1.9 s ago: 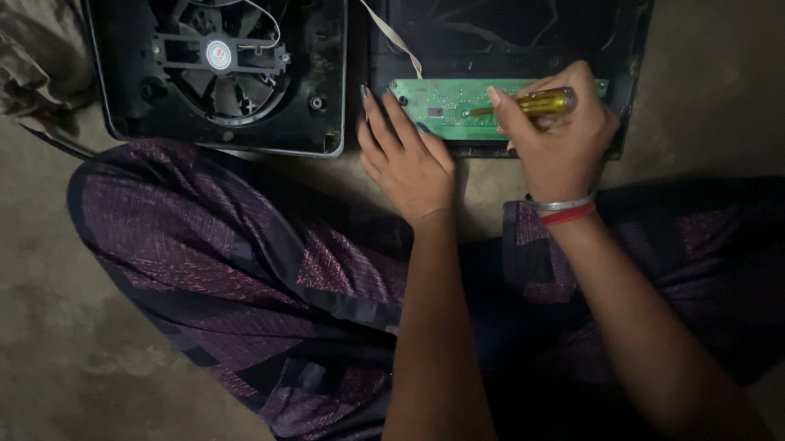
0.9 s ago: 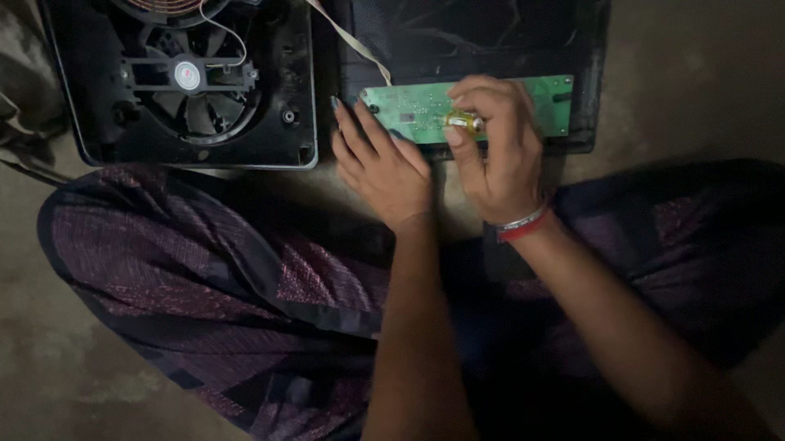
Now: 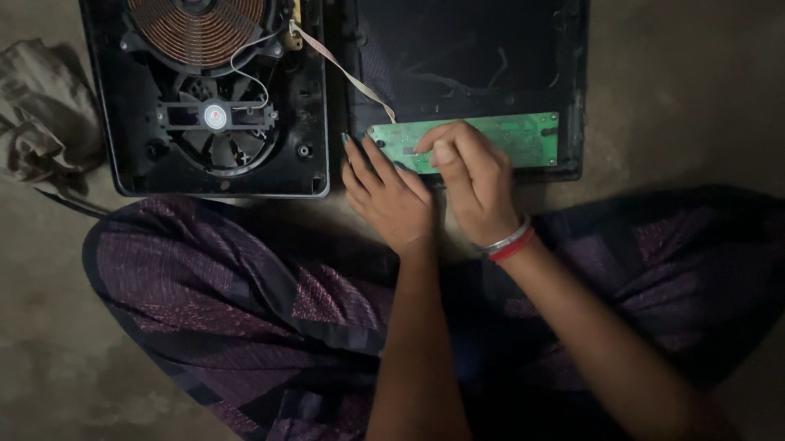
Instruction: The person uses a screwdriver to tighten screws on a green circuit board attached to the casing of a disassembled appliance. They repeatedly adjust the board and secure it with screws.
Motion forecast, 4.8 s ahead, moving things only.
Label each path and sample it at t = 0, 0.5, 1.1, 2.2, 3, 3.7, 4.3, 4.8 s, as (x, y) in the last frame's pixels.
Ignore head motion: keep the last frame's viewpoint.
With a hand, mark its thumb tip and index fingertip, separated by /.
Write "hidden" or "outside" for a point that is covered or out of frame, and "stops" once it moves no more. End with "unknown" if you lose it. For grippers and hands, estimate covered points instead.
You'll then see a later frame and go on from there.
yellow-handled screwdriver: hidden hidden (462, 134) (464, 148) (512, 134) (505, 136) (515, 131) (513, 130)
right hand: (441, 142)/(428, 151) (436, 123)/(421, 158) (462, 77)/(475, 109) (474, 156)/(474, 147) (497, 144)/(515, 118) (488, 146)/(503, 128) (501, 141)/(516, 120) (494, 132)/(511, 116)

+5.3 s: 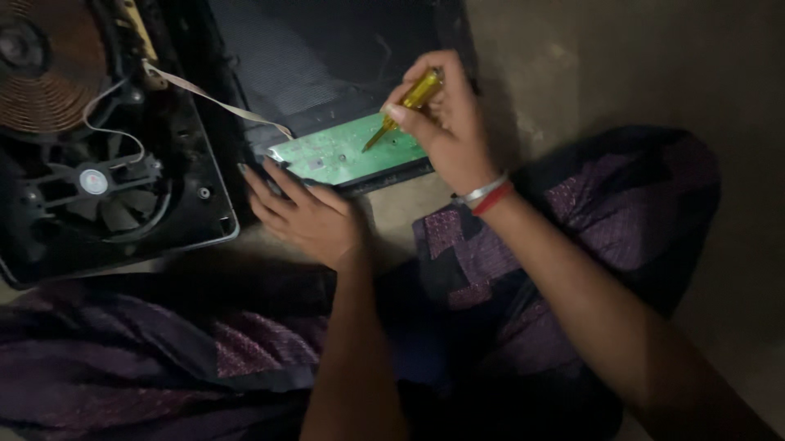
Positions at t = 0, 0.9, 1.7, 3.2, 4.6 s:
yellow-handled screwdriver: (405, 107) (369, 140) hidden (333, 126) (328, 148)
left hand: (309, 183)/(261, 158) (312, 185)/(264, 162) (323, 171)/(266, 168) (301, 183)/(253, 164) (301, 183)/(256, 165)
right hand: (393, 109)/(410, 80) (358, 146)/(368, 122) (299, 171)/(322, 166) (312, 135)/(322, 116) (306, 157)/(308, 136)

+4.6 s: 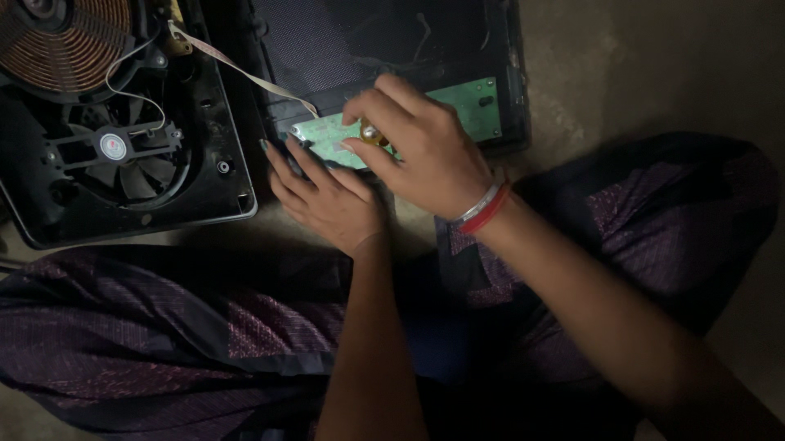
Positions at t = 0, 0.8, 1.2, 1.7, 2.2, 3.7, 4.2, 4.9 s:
yellow-handled screwdriver: (372, 135) (380, 127) (385, 123) (387, 121) (390, 120) (393, 102) (389, 104) (369, 144)
right hand: (347, 143)/(352, 120) (364, 143)/(373, 149) (374, 124)/(379, 121) (376, 129)/(379, 125) (371, 124)/(377, 106) (368, 94)/(389, 90) (359, 104)/(381, 92) (345, 142)/(363, 137)

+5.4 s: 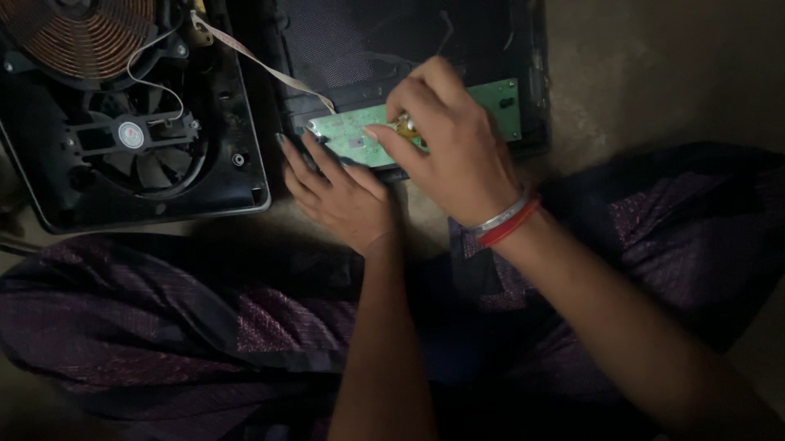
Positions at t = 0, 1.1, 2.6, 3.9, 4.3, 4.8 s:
yellow-handled screwdriver: (404, 127) (407, 111) hidden hidden hidden (485, 144)
left hand: (348, 159)/(302, 134) (350, 149)/(305, 121) (342, 180)/(354, 111) (333, 139)/(360, 91) (334, 163)/(356, 101) (348, 138)/(365, 79)
right hand: (374, 130)/(399, 119) (378, 109)/(406, 101) (433, 141)/(446, 150) (438, 194)/(446, 187) (417, 170)/(423, 148) (486, 154)/(495, 137)

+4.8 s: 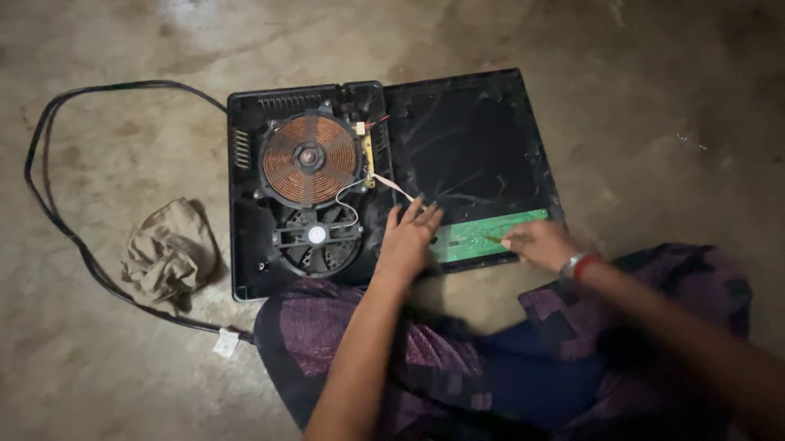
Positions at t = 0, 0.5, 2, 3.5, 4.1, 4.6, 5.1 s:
yellow-handled screwdriver: (503, 241) (525, 237) (593, 234) (541, 223) (528, 230) (525, 237) (528, 244)
left hand: (425, 244)/(441, 206) (433, 258)/(438, 205) (408, 223)/(416, 197) (350, 241)/(315, 204) (349, 245)/(312, 208) (350, 246)/(312, 213) (357, 257)/(325, 214)
right hand: (506, 243)/(507, 239) (528, 243)/(524, 240) (593, 245)/(592, 236) (541, 240)/(545, 220) (530, 244)/(534, 223) (527, 249)/(534, 236) (525, 252)/(533, 238)

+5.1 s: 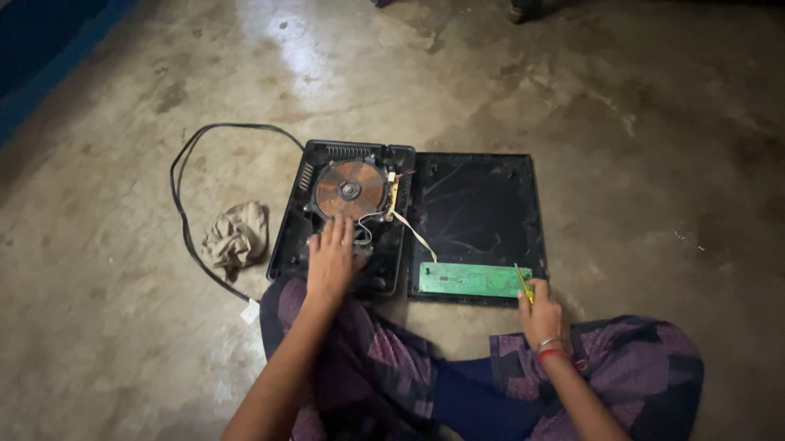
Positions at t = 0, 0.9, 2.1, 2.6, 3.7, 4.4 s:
yellow-handled screwdriver: (525, 287) (491, 287) (469, 294) (480, 282) (481, 275) (483, 272)
left hand: (364, 256)/(347, 216) (426, 295)/(426, 245) (425, 293)/(425, 243) (427, 289)/(422, 244) (418, 289)/(429, 241) (417, 289)/(428, 243)
right hand: (520, 293)/(531, 282) (488, 291)/(491, 280) (467, 297)/(467, 290) (477, 284)/(482, 276) (480, 282)/(484, 273) (478, 280)/(485, 268)

